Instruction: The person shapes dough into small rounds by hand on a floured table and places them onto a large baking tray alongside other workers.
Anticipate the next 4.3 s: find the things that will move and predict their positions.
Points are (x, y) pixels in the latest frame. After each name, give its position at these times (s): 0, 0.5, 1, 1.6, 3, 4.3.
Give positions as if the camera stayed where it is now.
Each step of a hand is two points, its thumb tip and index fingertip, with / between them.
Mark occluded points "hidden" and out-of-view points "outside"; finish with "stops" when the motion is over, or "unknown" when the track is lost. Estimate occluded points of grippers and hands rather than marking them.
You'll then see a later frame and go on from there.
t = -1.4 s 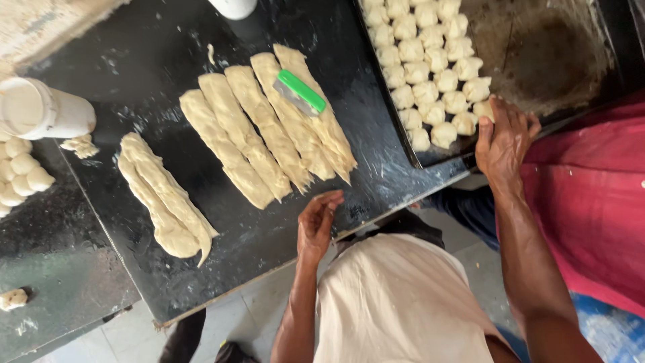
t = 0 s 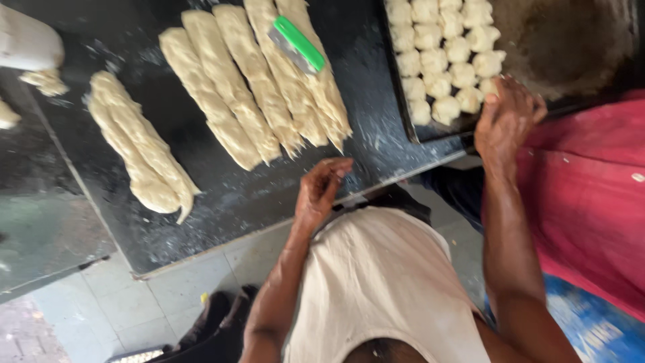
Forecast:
long dough strip: (209, 99) (209, 99) (209, 99) (209, 99) (209, 99) (247, 187)
left hand: (339, 173)/(348, 162) (347, 172)/(354, 163) (344, 173)/(352, 162) (346, 166)/(354, 157) (281, 174)/(290, 163) (202, 182)/(187, 155)
right hand: (491, 96)/(494, 81) (494, 98)/(497, 88) (501, 94)/(507, 80) (504, 80)/(506, 71) (386, 82)/(407, 44) (238, 222)/(166, 202)

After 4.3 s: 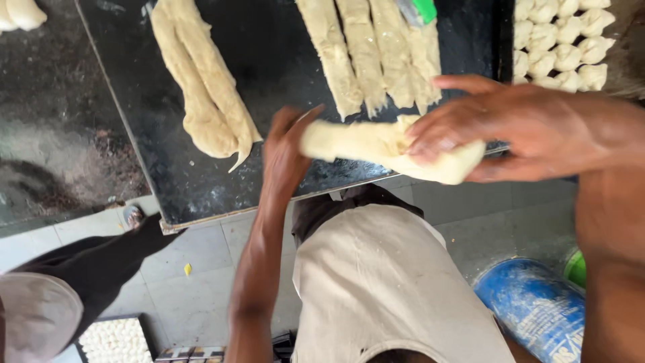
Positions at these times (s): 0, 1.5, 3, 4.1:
green-handled dough scraper: (417, 10) (417, 10) hidden (287, 130)
long dough strip: (391, 147) (366, 138) (338, 151) (338, 151)
left hand: (317, 138)/(319, 103) (278, 185)/(264, 152) (235, 214)/(203, 176) (222, 213)/(200, 183)
right hand: (455, 176)/(412, 140) (308, 199)/(319, 139) unknown

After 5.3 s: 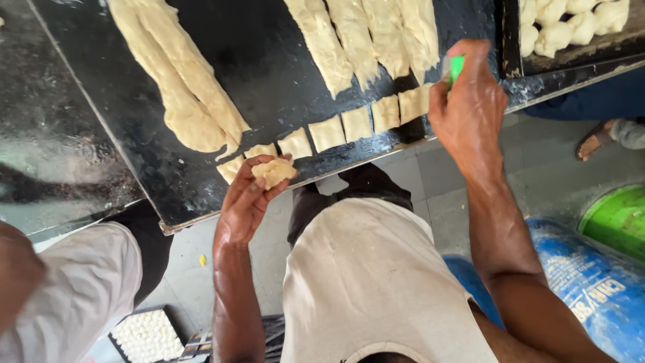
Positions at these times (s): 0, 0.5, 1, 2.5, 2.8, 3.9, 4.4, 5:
green-handled dough scraper: (453, 69) (458, 47) hidden outside stops
small dough piece: (273, 172) (283, 168) (299, 142) (325, 102) (381, 91) hidden hidden hidden
small dough piece: (414, 103) (414, 103) (414, 103) (414, 103) (414, 103) (414, 103) (373, 81) (255, 57)
small dough piece: hidden (444, 101) (444, 101) (444, 101) (444, 101) (444, 101) (425, 90) hidden
left hand: (262, 177)/(275, 160) (284, 171)/(285, 148) (297, 150)/(297, 131) (331, 111)/(323, 106) (374, 101)/(383, 90) (414, 78)/(414, 59) (363, 80)/(369, 78) (247, 73)/(237, 60)
right hand: (429, 80)/(444, 56) (462, 52)/(479, 27) (470, 116)/(466, 101) (373, 174)/(359, 162) (388, 111)/(387, 82) outside (421, 103)/(429, 93) (292, 119)/(276, 110)

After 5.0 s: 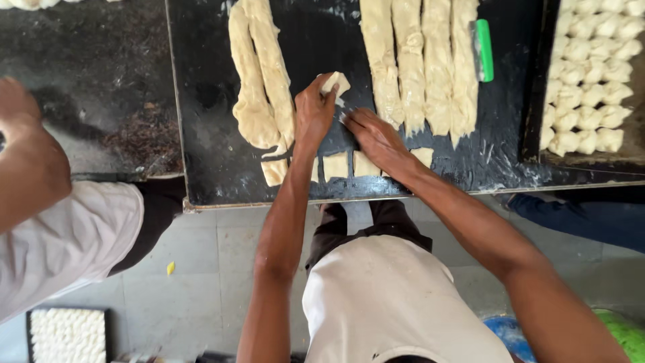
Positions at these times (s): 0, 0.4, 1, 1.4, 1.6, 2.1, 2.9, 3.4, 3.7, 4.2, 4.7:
small dough piece: (336, 84) (360, 148) (402, 153) (439, 117) (467, 108) hidden hidden hidden hidden hidden hidden
small dough piece: (366, 163) (366, 163) (366, 163) (366, 163) (366, 163) (371, 156) (379, 145) (326, 150) (343, 136) (349, 150) (440, 195)
left hand: (336, 91)/(331, 79) (362, 157)/(364, 127) (409, 161)/(413, 137) (460, 121)/(460, 105) (487, 110)/(491, 101) (545, 63)/(566, 45) (402, 127)/(402, 117) (322, 144)/(325, 132) (337, 150)/(336, 117) (340, 162)/(349, 142) (367, 147)/(361, 133)
right hand: (360, 137)/(350, 126) (364, 152)/(369, 133) (420, 149)/(416, 134) (490, 130)/(492, 120) (496, 124)/(502, 109) outside (459, 44)/(459, 45) (397, 75)/(392, 64) (350, 139)/(342, 107) (353, 159)/(357, 140) (425, 168)/(415, 162)

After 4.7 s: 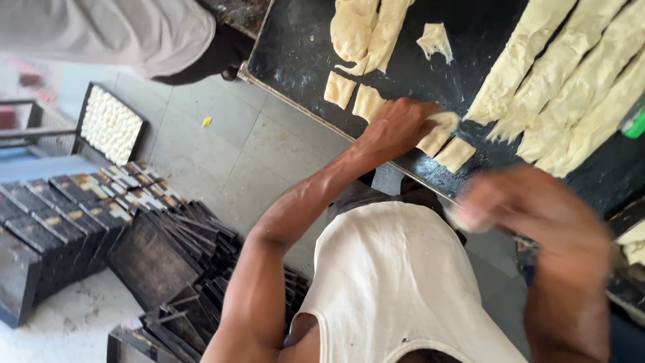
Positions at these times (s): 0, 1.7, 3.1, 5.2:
small dough piece: (456, 154) (458, 147) (433, 94) hidden
small dough piece: (433, 140) (433, 140) hidden (444, 101)
left hand: (435, 123)/(439, 106) (476, 158)/(500, 152) (430, 88)/(453, 78) (471, 106)/(485, 96)
right hand: (476, 181)/(471, 169) outside (431, 115)/(437, 89) unknown

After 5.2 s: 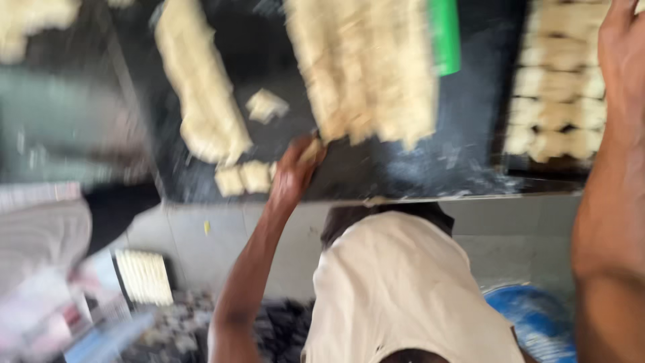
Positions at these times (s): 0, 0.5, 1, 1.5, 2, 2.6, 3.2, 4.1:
torn dough scrap: (266, 106) (256, 119) hidden hidden hidden hidden hidden hidden
small dough piece: (311, 151) (224, 190) (256, 207) (243, 206) (323, 183) (576, 105) (636, 61) hidden
small dough piece: (274, 189) (274, 189) (274, 189) (274, 189) (274, 189) (274, 189) (276, 180) (253, 167)
left hand: (313, 163)/(316, 148) (227, 190)/(227, 172) (263, 204)/(270, 185) (254, 212)/(246, 191) (317, 171)/(323, 155) (417, 136)/(441, 120) (279, 186)/(284, 177) (247, 180)/(249, 163)

